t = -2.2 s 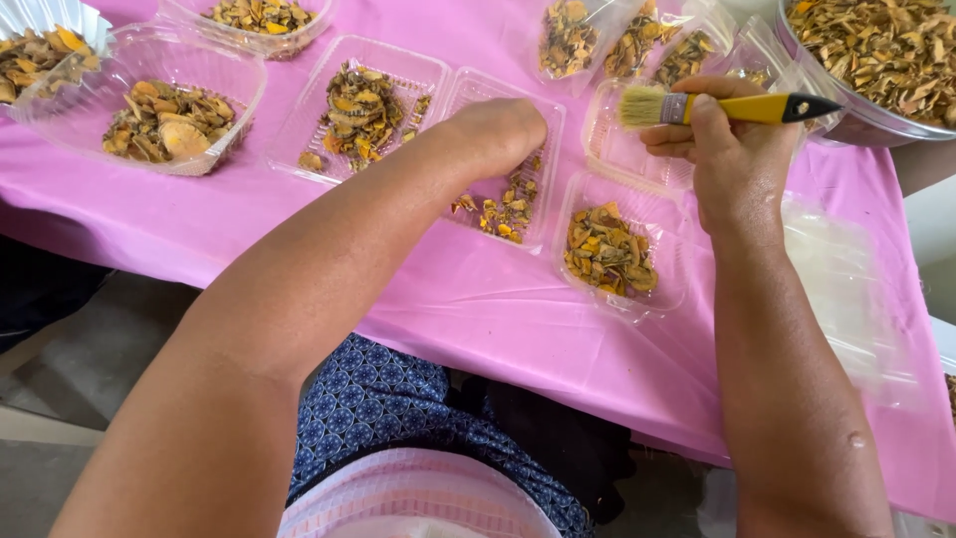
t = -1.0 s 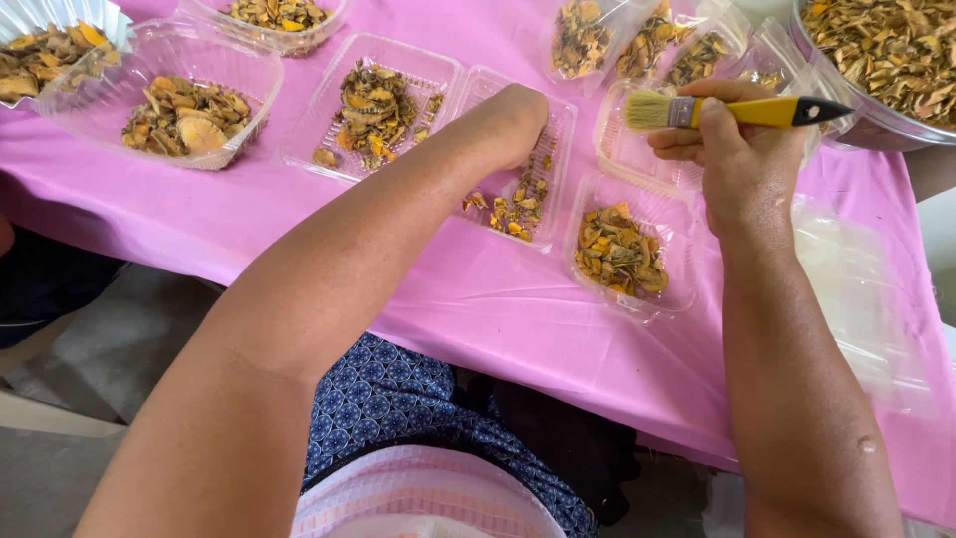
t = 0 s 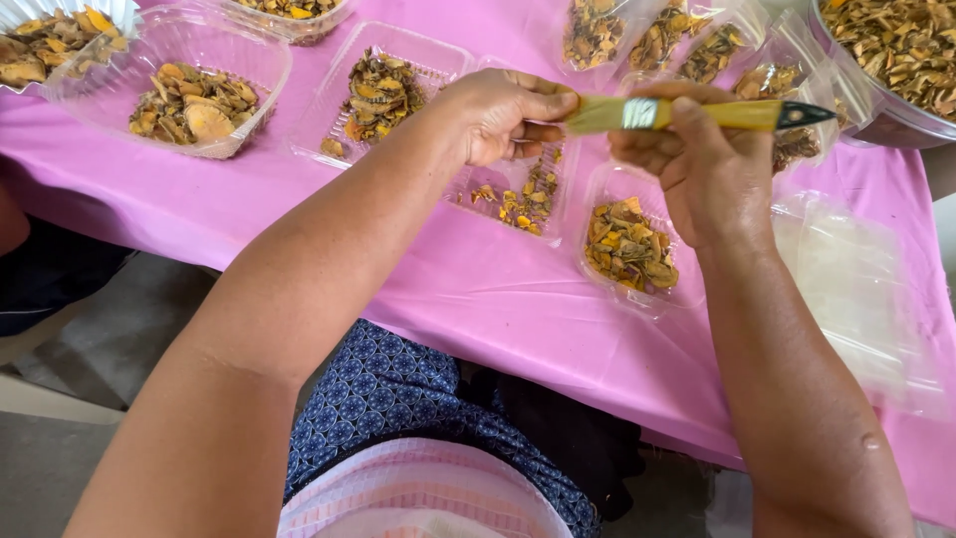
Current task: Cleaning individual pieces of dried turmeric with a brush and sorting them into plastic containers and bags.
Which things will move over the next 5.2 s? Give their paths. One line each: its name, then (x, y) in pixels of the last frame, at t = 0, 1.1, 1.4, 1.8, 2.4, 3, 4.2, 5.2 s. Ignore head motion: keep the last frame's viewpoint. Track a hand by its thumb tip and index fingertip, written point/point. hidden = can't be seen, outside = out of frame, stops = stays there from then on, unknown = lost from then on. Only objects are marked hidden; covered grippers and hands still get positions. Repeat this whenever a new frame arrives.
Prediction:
yellow-handled paintbrush: (702, 115) (774, 99) (771, 98) (770, 99) (775, 100) (768, 103) (762, 100) (661, 129)
left hand: (577, 107)/(572, 103) (531, 141)/(548, 160) (547, 147)/(548, 142) (524, 165)/(540, 179) (524, 181)/(534, 188) (517, 201)/(524, 212) (496, 205)/(508, 197) (543, 103)/(532, 107)
right hand: (677, 98)/(655, 97) (744, 86)/(725, 69) (743, 86)/(722, 72) (741, 86)/(721, 72) (746, 86)/(726, 70) (742, 85)/(721, 71) (734, 87)/(712, 76) (635, 120)/(609, 119)

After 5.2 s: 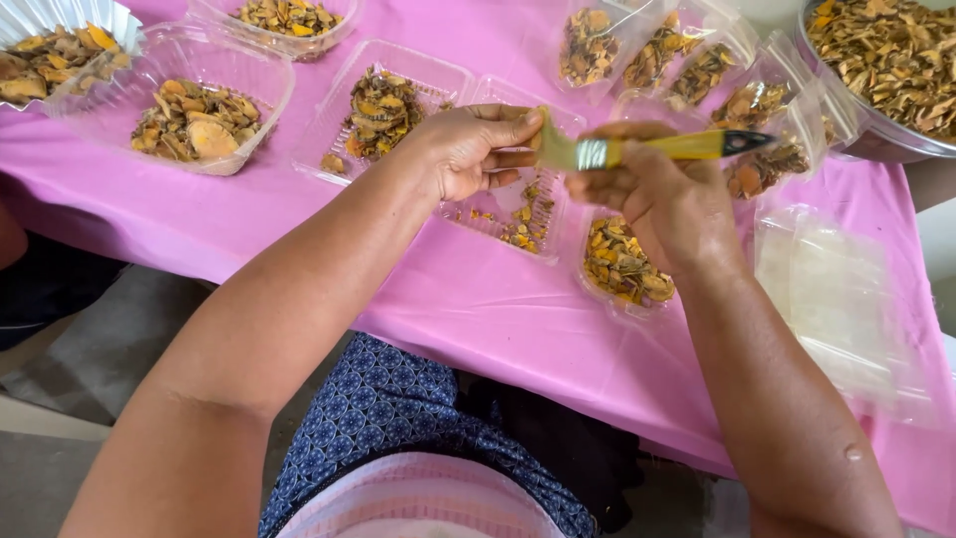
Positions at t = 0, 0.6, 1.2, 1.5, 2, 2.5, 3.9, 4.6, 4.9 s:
yellow-handled paintbrush: (657, 149) (702, 134) (654, 158) (642, 160) (666, 149) (648, 154) (759, 120) stops
left hand: (541, 122)/(531, 125) (545, 141)/(546, 126) (535, 133)/(540, 106) (536, 128)/(544, 106) (531, 126)/(535, 103) (537, 137)/(544, 114) (509, 209)/(521, 218) (483, 196)/(504, 210) (497, 210)/(510, 216)
right hand: (631, 141)/(606, 140) (668, 127)/(651, 113) (631, 152)/(604, 147) (623, 157)/(599, 151) (641, 144)/(620, 136) (632, 150)/(606, 139) (730, 114)/(708, 102) stops

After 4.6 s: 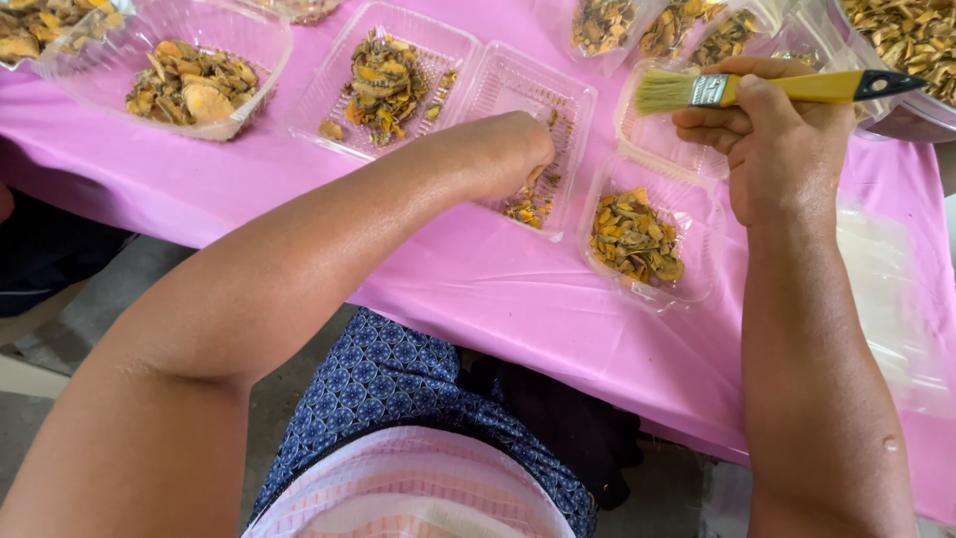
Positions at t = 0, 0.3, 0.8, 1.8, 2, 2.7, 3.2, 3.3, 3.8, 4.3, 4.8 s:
yellow-handled paintbrush: (778, 90) (779, 89) (778, 90) (770, 92) (770, 94) (727, 103) (678, 124) (678, 131) (668, 133) (793, 87) (851, 81)
dried turmeric slice: hidden hidden hidden hidden hidden (544, 126) (536, 114) (535, 112) (532, 107) (629, 171) hidden
left hand: (486, 170)/(508, 184) (501, 186)/(514, 192) (506, 196)/(524, 227) (512, 207)/(530, 236) (510, 219)/(520, 243) (543, 137)/(548, 125) (534, 127)/(540, 115) (533, 126)/(538, 115) (533, 118)/(537, 111) (619, 173)/(637, 178) (640, 188)/(649, 193)
right hand: (744, 85)/(722, 70) (745, 87)/(723, 71) (742, 85)/(720, 72) (733, 91)/(711, 76) (733, 91)/(711, 76) (694, 92)/(664, 78) (656, 119)/(624, 106) (647, 124)/(616, 119) (636, 136)/(608, 118) (763, 80)/(738, 64) (827, 54)/(821, 23)

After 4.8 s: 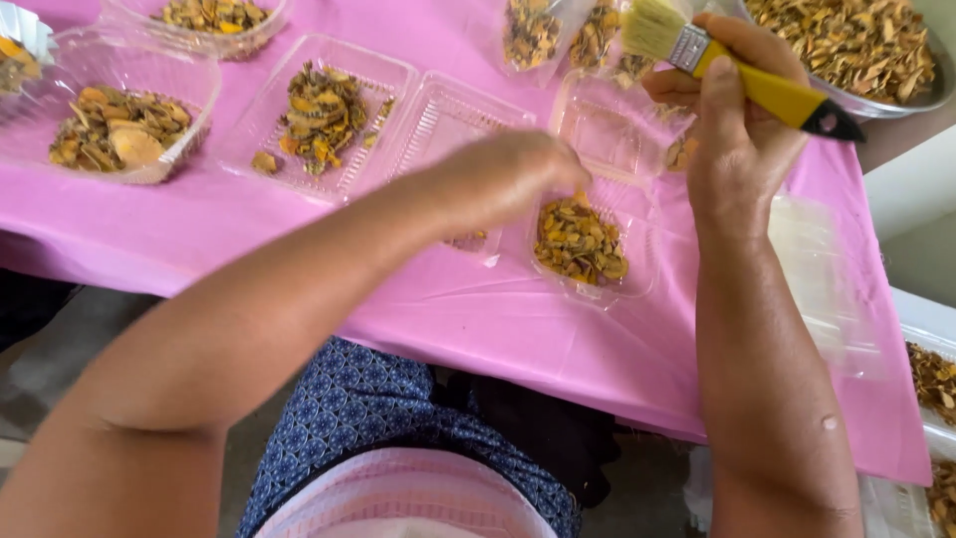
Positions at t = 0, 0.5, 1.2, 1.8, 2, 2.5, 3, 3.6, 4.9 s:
yellow-handled paintbrush: (742, 79) (698, 89) (692, 92) (706, 87) (717, 92) (711, 91) (692, 96) (684, 100) (703, 91)
left hand: (574, 192)/(586, 195) (530, 190)/(497, 185) (501, 186)/(501, 190) (468, 187)/(475, 200) (475, 191)/(468, 180) (452, 192)/(466, 189) (464, 206)/(461, 195) (450, 197)/(475, 206) (591, 219)/(608, 236)
right hand: (718, 56)/(710, 28) (670, 72)/(652, 52) (666, 73)/(652, 57) (673, 73)/(658, 53) (689, 69)/(682, 43) (686, 76)/(676, 47) (669, 80)/(658, 53) (659, 84)/(651, 59) (671, 89)/(648, 73)

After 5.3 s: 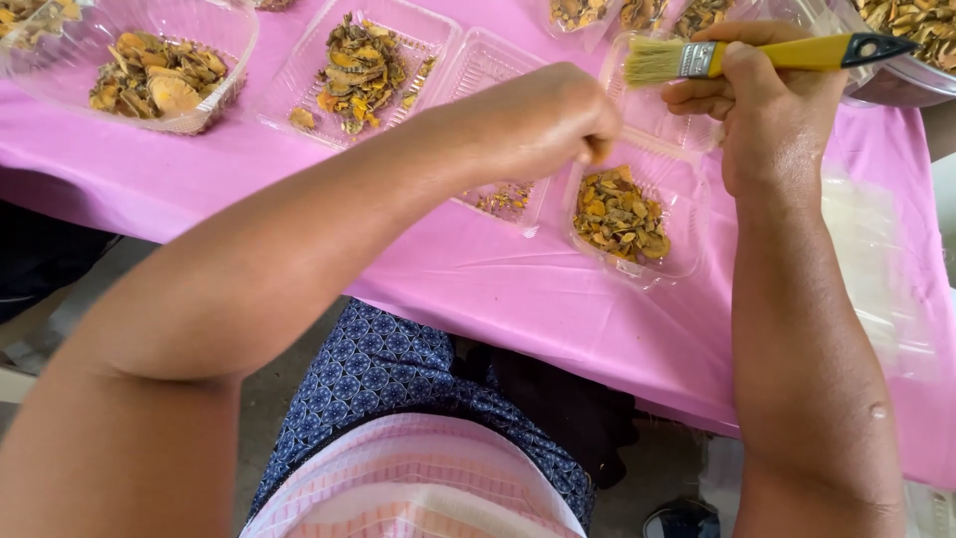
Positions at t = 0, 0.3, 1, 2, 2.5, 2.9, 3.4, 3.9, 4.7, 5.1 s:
yellow-handled paintbrush: (768, 57) (763, 57) (764, 63) (764, 63) (776, 58) (755, 63) (689, 93) (896, 35) (792, 51) (785, 61)
small dried turmeric piece: hidden hidden hidden hidden (480, 196) (545, 99) (542, 67) (594, 99) hidden hidden
left hand: (579, 156)/(579, 176) (434, 175)/(456, 180) (440, 197)/(451, 192) (424, 193)/(446, 197) (431, 194)/(458, 203) (533, 115)/(542, 109) (539, 79)/(544, 73) (596, 108)/(591, 110) (458, 184)/(479, 198) (456, 183)/(476, 204)
right hand: (731, 58)/(704, 39) (726, 60)/(697, 44) (727, 64)/(697, 50) (730, 61)/(701, 44) (743, 52)/(722, 35) (720, 54)/(698, 33) (649, 97)/(619, 80) (847, 5)/outside (755, 33)/(768, 27) (755, 42)/(746, 36)

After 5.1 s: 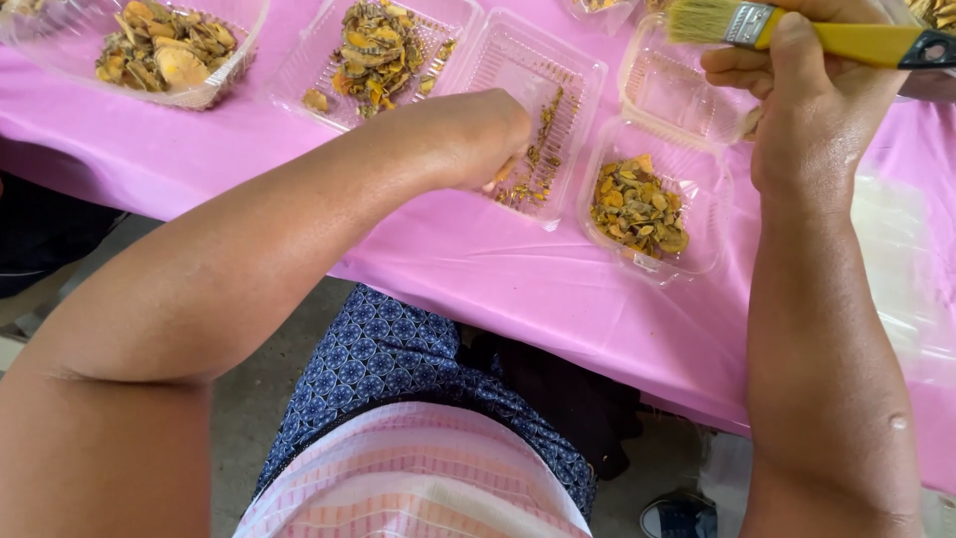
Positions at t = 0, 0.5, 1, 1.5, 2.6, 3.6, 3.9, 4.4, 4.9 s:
yellow-handled paintbrush: (825, 37) (824, 39) (819, 37) (823, 35) (849, 26) (829, 38) (726, 74) (763, 54) (731, 79)
small dried turmeric piece: hidden hidden hidden hidden hidden (567, 116) (567, 102) (567, 78) (569, 76)
left hand: (468, 161)/(487, 184) (503, 124)/(537, 157) (468, 164)/(497, 157) (482, 158)/(483, 170) (702, 164)/(704, 176) (558, 116)/(574, 109) (561, 80)/(566, 70) (562, 85)/(569, 74) (569, 76)/(570, 76)
right hand: (793, 15)/(784, 9) (794, 18)/outside (787, 18)/(757, 2) (788, 19)/outside (822, 21)/(796, 17) (792, 33)/(765, 15) (691, 67)/(662, 61) (724, 52)/(690, 42) (691, 71)/(657, 63)

